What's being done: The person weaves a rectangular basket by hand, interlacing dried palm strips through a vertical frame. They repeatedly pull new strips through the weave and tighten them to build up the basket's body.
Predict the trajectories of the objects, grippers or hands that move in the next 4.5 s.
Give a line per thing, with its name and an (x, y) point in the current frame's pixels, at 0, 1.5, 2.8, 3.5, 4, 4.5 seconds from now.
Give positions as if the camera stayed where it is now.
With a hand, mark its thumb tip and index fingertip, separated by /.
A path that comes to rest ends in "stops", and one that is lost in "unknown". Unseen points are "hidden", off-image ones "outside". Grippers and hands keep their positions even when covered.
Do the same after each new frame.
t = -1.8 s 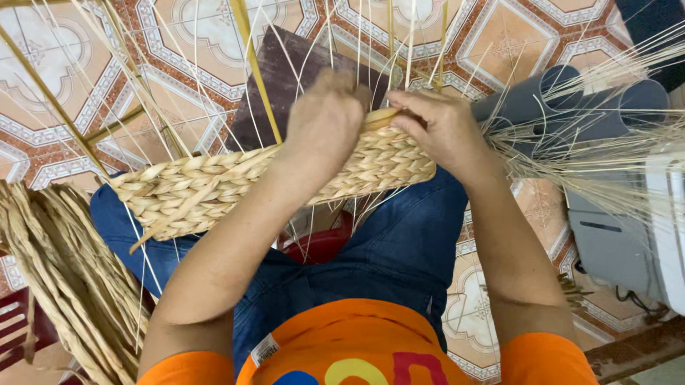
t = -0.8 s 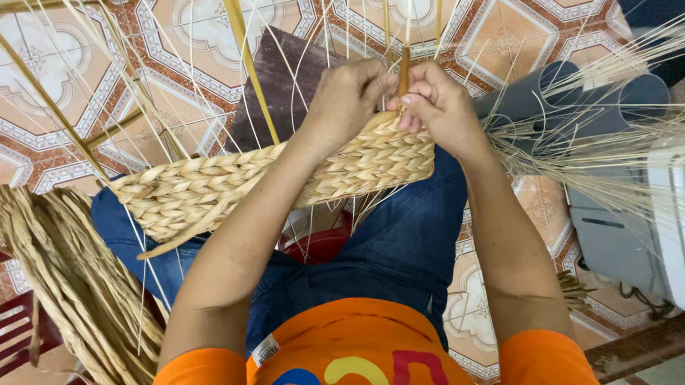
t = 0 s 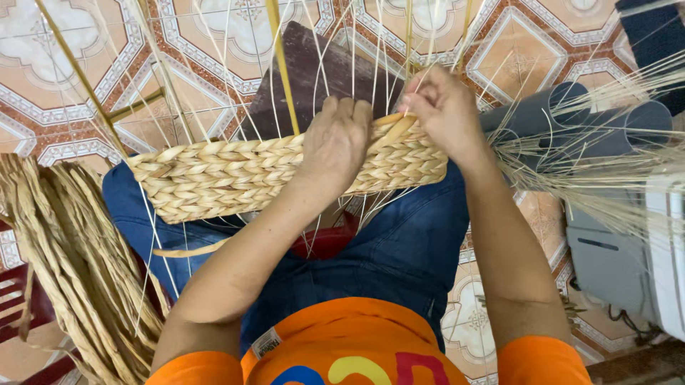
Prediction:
woven basket on metal frame: (287, 166) (334, 154) (295, 162) (286, 165) (289, 161) (286, 156)
dried palm strip: (219, 246) (351, 180) (351, 180) (351, 180) (338, 209) (395, 134)
long dried palm strip: hidden hidden (189, 204) (231, 209) (242, 212) (246, 211)
left hand: (363, 131)/(361, 117) (82, 196)/(71, 207) (297, 221)/(303, 181) (390, 123)/(392, 110) (396, 127)/(394, 110) (386, 154)/(387, 102)
right hand: (409, 90)/(411, 84) (467, 154)/(464, 144) (370, 205)/(373, 192) (408, 113)/(410, 110) (414, 134)/(417, 133) (393, 87)/(400, 90)

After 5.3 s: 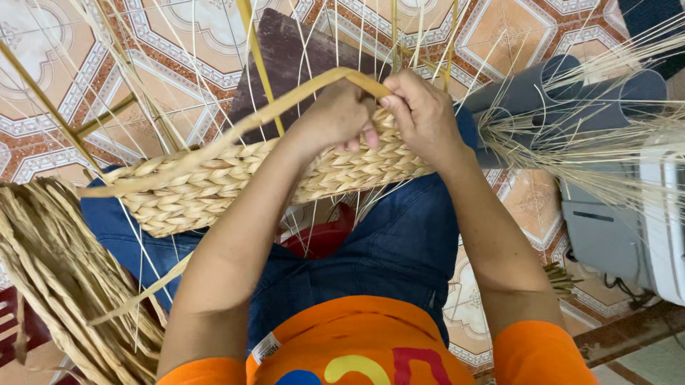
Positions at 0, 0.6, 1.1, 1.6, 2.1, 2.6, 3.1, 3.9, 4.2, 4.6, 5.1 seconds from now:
woven basket on metal frame: (278, 164) (275, 168) (283, 162) (278, 159) (277, 165) (283, 166) (284, 160) (283, 164) (286, 167) (284, 159) (288, 151)
dried palm strip: (246, 124) (174, 141) (343, 117) (202, 169) (135, 79) (134, 279) (208, 221) (252, 45) (355, 39) (212, 130) (212, 151)
long dried palm strip: (177, 271) (311, 178) (300, 201) (212, 199) (173, 104) (250, 190) (201, 167) (172, 173) (182, 213) (192, 262) (192, 233)
left hand: (368, 103)/(376, 107) (323, 106)/(324, 35) (321, 120)/(305, 111) (344, 115)/(345, 108) (358, 112)/(351, 112) (308, 63)/(348, 74) (321, 123)/(320, 108) (343, 110)/(332, 117) (331, 54)/(344, 84) (311, 136)/(300, 104) (309, 148)/(312, 122)
right hand: (386, 95)/(391, 92) (371, 93)/(364, 90) (378, 90)/(382, 88) (379, 95)/(377, 86) (365, 99)/(368, 95) (366, 99)/(364, 91) (359, 98)/(357, 95) (350, 100)/(351, 97) (357, 99)/(348, 89) (346, 113)/(344, 109) (347, 103)/(345, 93)

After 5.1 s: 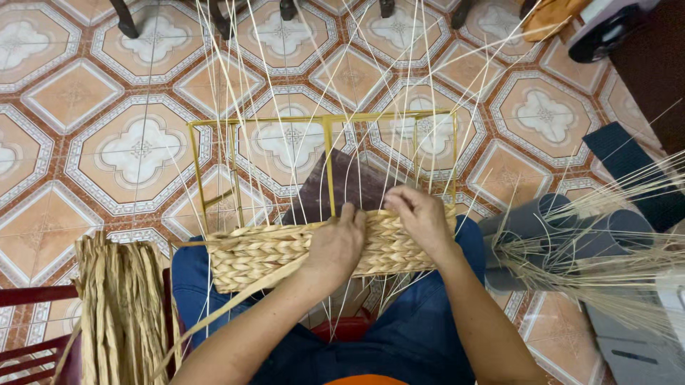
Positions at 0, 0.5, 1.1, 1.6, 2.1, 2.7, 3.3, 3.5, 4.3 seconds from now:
dried palm strip: (268, 232) (261, 209) (224, 244) (351, 224) (209, 257) (338, 133) (287, 153) (279, 185) (268, 245)
long dried palm strip: (246, 291) (247, 177) (230, 144) (255, 244) (227, 283) (185, 359) (311, 259) (342, 234) (252, 244)
left hand: (350, 235)/(355, 217) (364, 215)/(355, 213) (340, 184)/(361, 184) (338, 226)/(328, 212) (337, 234)/(339, 221) (355, 212)/(355, 209) (348, 222)/(342, 184) (326, 217)/(326, 199) (334, 254)/(343, 219)
right hand: (383, 205)/(382, 199) (369, 210)/(373, 204) (369, 209)/(367, 201) (367, 205)/(369, 199) (370, 207)/(370, 201) (365, 209)/(365, 203) (355, 212)/(350, 205) (357, 214)/(353, 203) (370, 197)/(369, 194)

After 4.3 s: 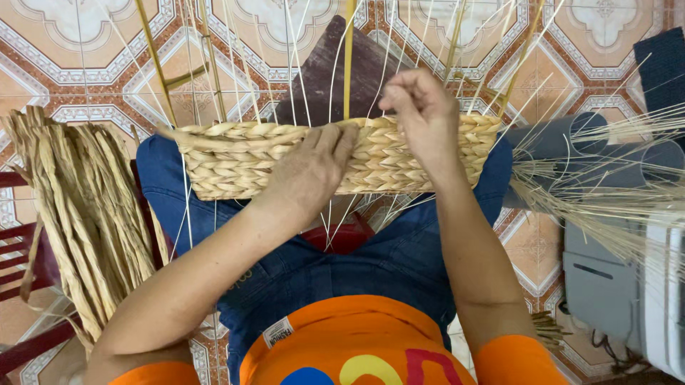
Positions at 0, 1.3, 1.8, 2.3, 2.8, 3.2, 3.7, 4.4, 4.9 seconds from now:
dried palm strip: (252, 148) (232, 169) (288, 165) (267, 153) (256, 165) (261, 80) (346, 8) (234, 111) (296, 113)
long dried palm strip: (230, 144) (356, 49) (287, 58) (131, 150) (17, 173) (157, 145) (151, 152) (169, 217) (168, 200)
left hand: (335, 165)/(350, 121) (342, 98)/(340, 99) (243, 113)/(260, 111) (185, 151)/(195, 165) (91, 91)/(148, 113) (263, 140)/(269, 144) (339, 98)/(329, 101) (292, 119)/(249, 40) (296, 121)/(285, 97)
right hand: (383, 95)/(381, 92) (355, 110)/(352, 103) (347, 109)/(347, 95) (349, 105)/(350, 87) (339, 140)/(332, 111) (330, 116)/(334, 109) (353, 105)/(348, 98) (326, 121)/(328, 117) (330, 115)/(334, 113)

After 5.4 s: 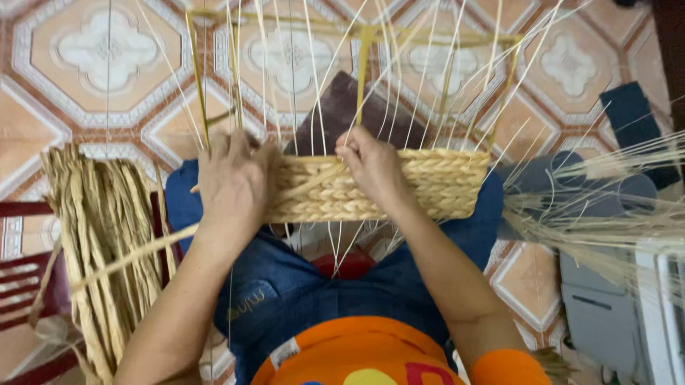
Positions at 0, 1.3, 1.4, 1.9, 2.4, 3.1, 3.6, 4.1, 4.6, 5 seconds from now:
dried palm strip: (294, 163) (323, 172) (317, 174) (219, 202) (294, 109) (287, 163) (291, 161) (211, 155) (282, 160) (287, 141)
long dried palm strip: (187, 232) (270, 98) (213, 117) (179, 169) (159, 151) (183, 203) (163, 201) (234, 80) (157, 146) (174, 191)
left hand: (284, 168)/(277, 148) (309, 153)/(304, 115) (300, 160)/(295, 132) (300, 184)/(304, 156) (317, 146)/(315, 144) (272, 165)/(262, 154) (273, 167)/(279, 151) (296, 118)/(294, 119) (282, 160)/(272, 128) (275, 181)/(271, 159)
right hand: (337, 150)/(342, 145) (333, 153)/(326, 147) (331, 160)/(327, 151) (335, 144)/(336, 141) (326, 151)/(327, 144) (321, 150)/(319, 146) (304, 160)/(302, 146) (317, 141)/(313, 135) (300, 153)/(291, 143) (299, 145)/(303, 141)

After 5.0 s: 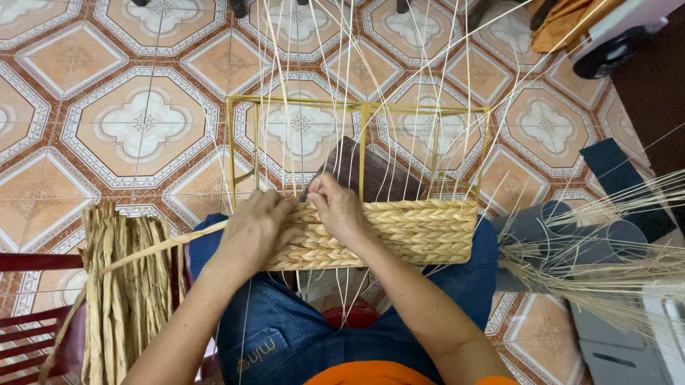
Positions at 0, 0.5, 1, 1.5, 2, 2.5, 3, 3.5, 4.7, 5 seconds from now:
dried palm strip: (301, 189) (307, 170) (313, 152) (278, 206) hidden hidden hidden hidden hidden hidden
long dried palm strip: (198, 232) (174, 205) (174, 189) (181, 274) (154, 229) (287, 152) (190, 182) (175, 234) (176, 253) (190, 253)
left hand: (289, 224)/(287, 203) (288, 207)/(276, 201) (303, 188)/(294, 190) (266, 211)/(255, 206) (264, 213)/(260, 206) (290, 181)/(286, 183) (258, 201)/(245, 181) (267, 215)/(262, 206) (241, 208)/(232, 210) (260, 216)/(249, 207)
right hand: (310, 193)/(314, 189) (297, 204)/(298, 200) (313, 193)/(308, 187) (301, 196)/(301, 190) (289, 203)/(287, 192) (303, 191)/(303, 186) (291, 199)/(286, 194) (293, 185)/(293, 182) (280, 200)/(278, 194) (281, 201)/(279, 197)

